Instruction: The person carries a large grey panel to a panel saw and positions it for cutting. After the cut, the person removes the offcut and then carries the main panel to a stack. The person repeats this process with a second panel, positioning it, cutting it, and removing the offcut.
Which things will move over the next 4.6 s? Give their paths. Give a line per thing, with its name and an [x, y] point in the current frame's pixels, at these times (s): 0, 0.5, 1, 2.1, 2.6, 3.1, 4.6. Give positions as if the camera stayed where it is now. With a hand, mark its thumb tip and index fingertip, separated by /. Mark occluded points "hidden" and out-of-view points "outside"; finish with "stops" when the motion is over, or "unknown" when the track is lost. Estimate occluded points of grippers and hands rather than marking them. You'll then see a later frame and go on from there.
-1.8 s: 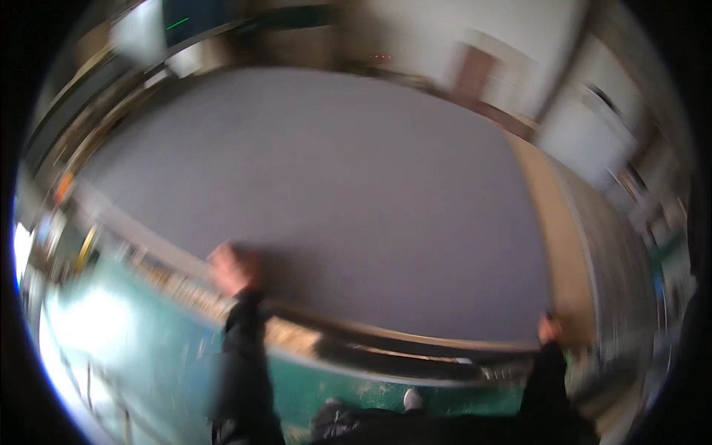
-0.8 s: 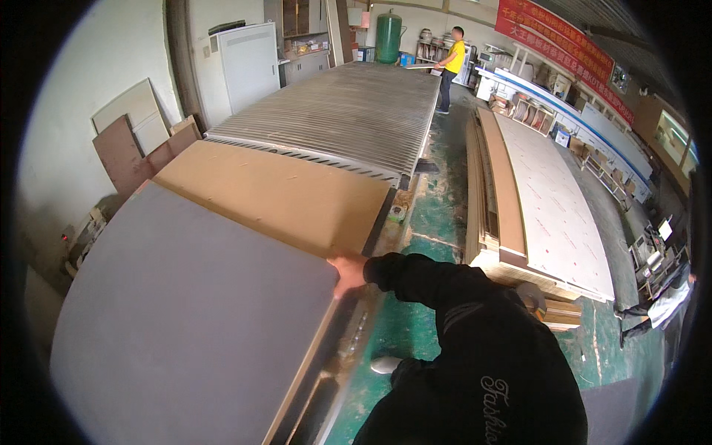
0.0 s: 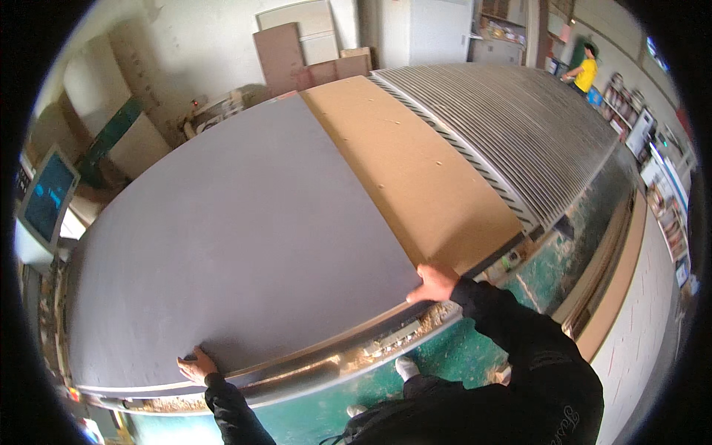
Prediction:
large grey panel: [239, 239] [227, 246] [224, 260] stops
left hand: [194, 349]/[177, 357] [196, 349]/[179, 358] [358, 379]/[351, 375] [431, 330]/[399, 336] [400, 378]/[396, 371] outside [373, 444]/[355, 441]
right hand: [410, 299]/[426, 281] [416, 297]/[423, 269] [469, 240]/[472, 223] [466, 235]/[470, 219] [466, 235]/[469, 220] [396, 222]/[389, 177] [430, 235]/[426, 218]

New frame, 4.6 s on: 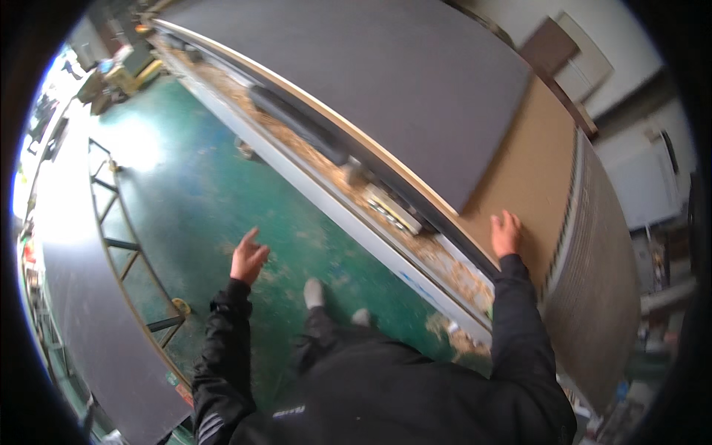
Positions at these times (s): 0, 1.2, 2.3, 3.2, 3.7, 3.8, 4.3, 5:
large grey panel with corner stickers: [78, 261] [78, 261] [78, 261] [78, 261] [78, 261] [78, 261] [98, 358] [79, 344]
left hand: [265, 252]/[261, 236] [386, 228]/[369, 208] [372, 230]/[370, 211] [340, 234]/[335, 215] [215, 373]/[218, 370] [223, 387]/[225, 385] [253, 430]/[254, 427] [202, 404]/[207, 406]
right hand: [494, 216]/[505, 207] [490, 226]/[502, 216] [486, 225]/[499, 217] [500, 213]/[509, 205] [297, 209]/[292, 197] [253, 240]/[250, 233] [184, 304]/[196, 300] [204, 313]/[215, 311]

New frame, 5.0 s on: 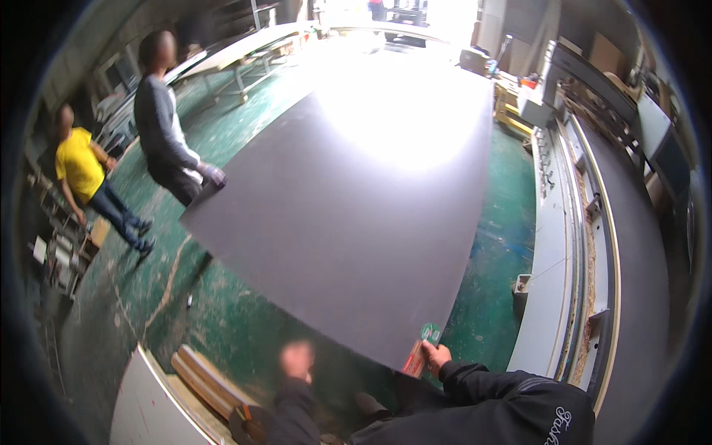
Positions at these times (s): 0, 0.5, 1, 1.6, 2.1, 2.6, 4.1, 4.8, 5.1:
large grey panel with corner stickers: [373, 189] [397, 150] [390, 159] [400, 161] [416, 148] [391, 156] [377, 149] [345, 169] [343, 168]
left hand: [299, 344]/[300, 352] [308, 317]/[316, 321] [324, 326]/[327, 334] [338, 332]/[338, 336] [331, 338]/[331, 341] [293, 323]/[295, 328] [295, 310]/[301, 314] [302, 308]/[303, 320] [303, 307]/[305, 318]
right hand: [425, 340]/[424, 347] [418, 350]/[420, 353] [430, 347]/[437, 356] [445, 348]/[456, 353] [443, 353]/[454, 357] [449, 352]/[455, 361] [460, 346]/[464, 360] [465, 343]/[470, 357] [468, 342]/[470, 358]

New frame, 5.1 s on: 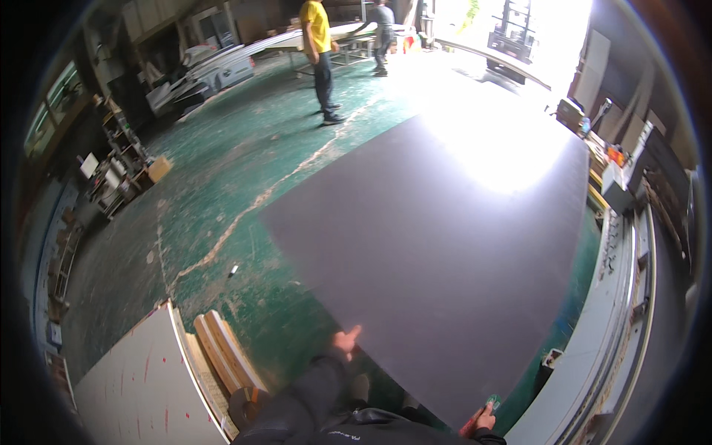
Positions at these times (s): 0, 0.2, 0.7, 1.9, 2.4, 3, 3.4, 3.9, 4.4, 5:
large grey panel with corner stickers: [456, 217] [454, 221] [443, 218] [477, 213] [475, 206] [436, 216] [476, 199] [482, 208] [445, 224] [462, 207]
left hand: [358, 326]/[354, 335] [361, 324]/[356, 340] [369, 321]/[360, 330] [351, 324]/[351, 332] [328, 324]/[324, 330] [63, 274]/[47, 282] [127, 246]/[112, 229] [418, 164]/[422, 133] [238, 293]/[208, 276] [185, 299]/[175, 288]
right hand: [490, 403]/[484, 417] [490, 398]/[481, 412] [494, 385]/[493, 400] [484, 404]/[480, 416] [484, 401]/[479, 415] [456, 385]/[479, 368] [447, 396]/[470, 376] [447, 398]/[471, 378] [455, 394]/[476, 372] [453, 397]/[470, 379]

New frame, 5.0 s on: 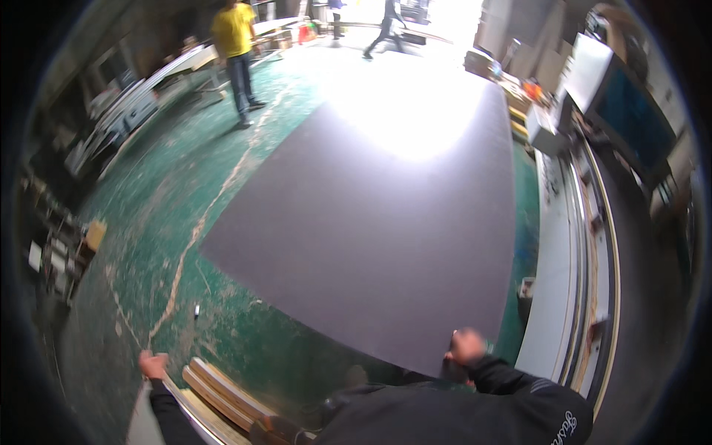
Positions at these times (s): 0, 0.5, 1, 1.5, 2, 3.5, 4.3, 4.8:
large grey panel with corner stickers: [389, 178] [413, 179] [424, 172] [412, 169] [400, 168] [347, 145] [275, 135] [274, 124]
left hand: [164, 358]/[151, 350] [329, 341]/[314, 313] [327, 340]/[313, 309] [329, 341]/[314, 308] [302, 348]/[283, 330] [200, 354]/[200, 357] [168, 314]/[162, 316] [127, 322]/[138, 321]
right hand: [446, 356]/[455, 334] [406, 314]/[412, 298] [514, 295]/[523, 287] [469, 344]/[480, 336] [437, 354]/[448, 339] [318, 312]/[341, 297] [253, 252]/[258, 231] [212, 234]/[221, 218]

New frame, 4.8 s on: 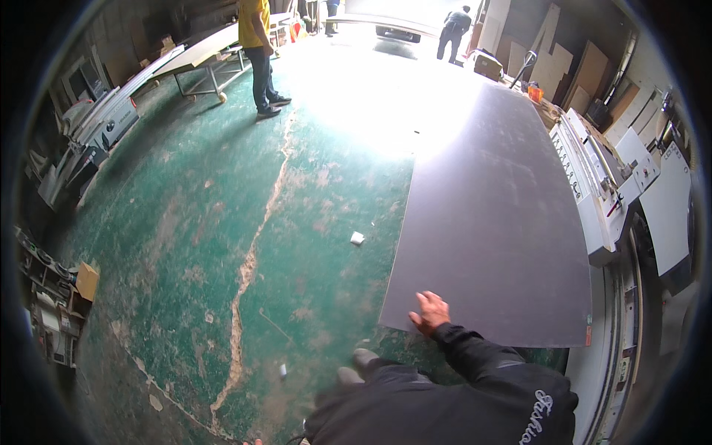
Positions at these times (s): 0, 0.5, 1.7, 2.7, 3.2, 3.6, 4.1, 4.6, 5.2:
large grey panel with corner stickers: [495, 195] [516, 136] stops
left hand: [242, 437]/[260, 430] outside unknown
right hand: [412, 315]/[418, 294] [306, 158]/[304, 139] [114, 424]/[114, 419] unknown

